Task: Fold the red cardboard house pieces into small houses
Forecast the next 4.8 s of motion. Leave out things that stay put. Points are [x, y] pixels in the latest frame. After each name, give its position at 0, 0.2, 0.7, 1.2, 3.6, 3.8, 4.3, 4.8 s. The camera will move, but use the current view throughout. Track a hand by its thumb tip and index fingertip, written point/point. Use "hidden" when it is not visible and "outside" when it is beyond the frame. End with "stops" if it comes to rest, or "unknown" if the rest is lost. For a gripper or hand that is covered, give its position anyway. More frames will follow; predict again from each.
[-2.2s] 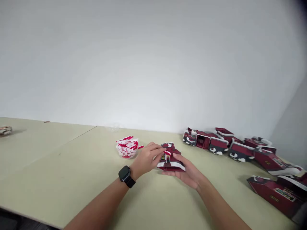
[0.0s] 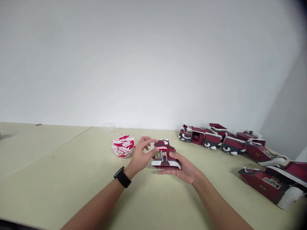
red cardboard house with snowy roof: [166, 155] [162, 156] [166, 156] [147, 172] hidden hidden hidden hidden
red cardboard house with snowy roof: [270, 187] [270, 187] [270, 187] [270, 187] hidden [251, 185] [190, 167] [164, 175]
red cardboard house with snowy roof: [290, 175] [290, 175] [290, 175] [290, 175] hidden hidden [208, 158] [169, 153]
red and white striped awning piece: [162, 147] [161, 148] [162, 154] [144, 172] hidden hidden hidden hidden
left hand: [158, 148]/[158, 142] [158, 145]/[162, 146] [165, 154]/[161, 145] [150, 173]/[142, 159] [129, 144]/[131, 144] [129, 142]/[132, 141] [127, 137]/[132, 136] [140, 145]/[143, 142]
right hand: [168, 153]/[160, 152] [165, 151]/[158, 150] [165, 152]/[164, 148] [162, 153]/[153, 154] unknown

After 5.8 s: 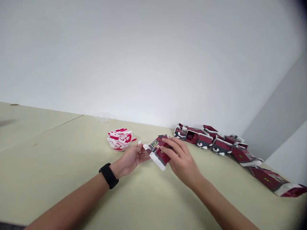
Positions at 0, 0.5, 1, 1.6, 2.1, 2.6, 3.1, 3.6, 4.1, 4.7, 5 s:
red cardboard house with snowy roof: [161, 151] [149, 150] [155, 151] [159, 152] [152, 156] [153, 156] [153, 156] [153, 156] [152, 161] [155, 160] [155, 158]
red and white striped awning piece: [140, 144] hidden hidden [148, 145] [147, 147] [147, 151] [147, 151] [147, 152] [149, 156] [153, 158] [152, 157]
right hand: [172, 153]/[160, 149] [152, 157]/[156, 138] [157, 155]/[157, 145] [153, 159]/[165, 141] [147, 167]/[158, 144] [147, 167]/[159, 144] [147, 168]/[159, 144] [147, 166]/[157, 145] [154, 173]/[154, 144] [154, 161]/[157, 148] [159, 157]/[158, 143]

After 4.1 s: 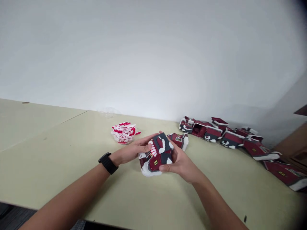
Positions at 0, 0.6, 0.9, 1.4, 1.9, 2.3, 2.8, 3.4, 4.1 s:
red cardboard house with snowy roof: [179, 141] [179, 141] [179, 141] [179, 141] [177, 140] [179, 147] [180, 149] [177, 149] [179, 141]
left hand: [154, 145]/[159, 137] [163, 153]/[162, 143] [163, 153]/[160, 140] unknown
right hand: [158, 166]/[158, 136] [158, 154]/[161, 141] [164, 150]/[162, 136] [168, 140]/[163, 138] [181, 140]/[183, 131] [190, 134]/[185, 143] [190, 136]/[186, 139] [188, 131]/[171, 137] [187, 130]/[176, 131]

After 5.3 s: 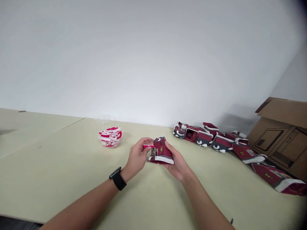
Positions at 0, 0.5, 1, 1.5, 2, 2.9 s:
red cardboard house with snowy roof: [161, 151] [160, 153] [159, 154] [159, 155] [158, 154] [85, 168]
red and white striped awning piece: [149, 146] [155, 147] [153, 146] [154, 148] [153, 149] [83, 168]
left hand: [150, 146]/[152, 140] [152, 149]/[157, 146] [152, 148]/[156, 145] [150, 147]/[156, 151] [157, 147]/[155, 142] [87, 167]/[81, 157]

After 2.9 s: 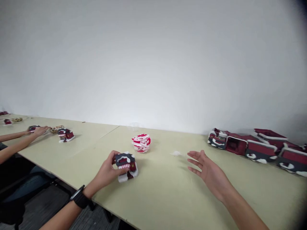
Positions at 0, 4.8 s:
left hand: [127, 166]/[122, 157] [183, 134]/[179, 127]
right hand: [201, 149]/[191, 153] outside

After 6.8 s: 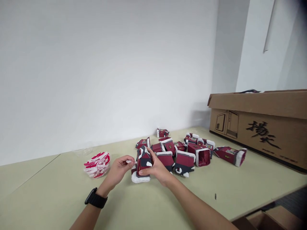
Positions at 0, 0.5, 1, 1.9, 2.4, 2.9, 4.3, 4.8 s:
red cardboard house with snowy roof: [142, 164] [142, 165] [142, 166] [143, 165] [142, 167] [142, 168] [136, 181] hidden
red and white striped awning piece: [129, 162] [132, 162] [134, 163] [135, 164] [135, 165] [134, 165] [133, 178] hidden
left hand: [136, 160]/[133, 165] [137, 160]/[134, 160] [138, 164]/[135, 158] [137, 160]/[137, 165] [136, 162]/[134, 167] [135, 162]/[133, 170] [138, 178]/[133, 170] unknown
right hand: [139, 174]/[145, 147] [138, 177]/[143, 149] [136, 179]/[143, 149] [138, 176]/[145, 149] [138, 178]/[144, 150] [139, 178]/[144, 151] [135, 181]/[135, 167] [136, 171]/[134, 170]

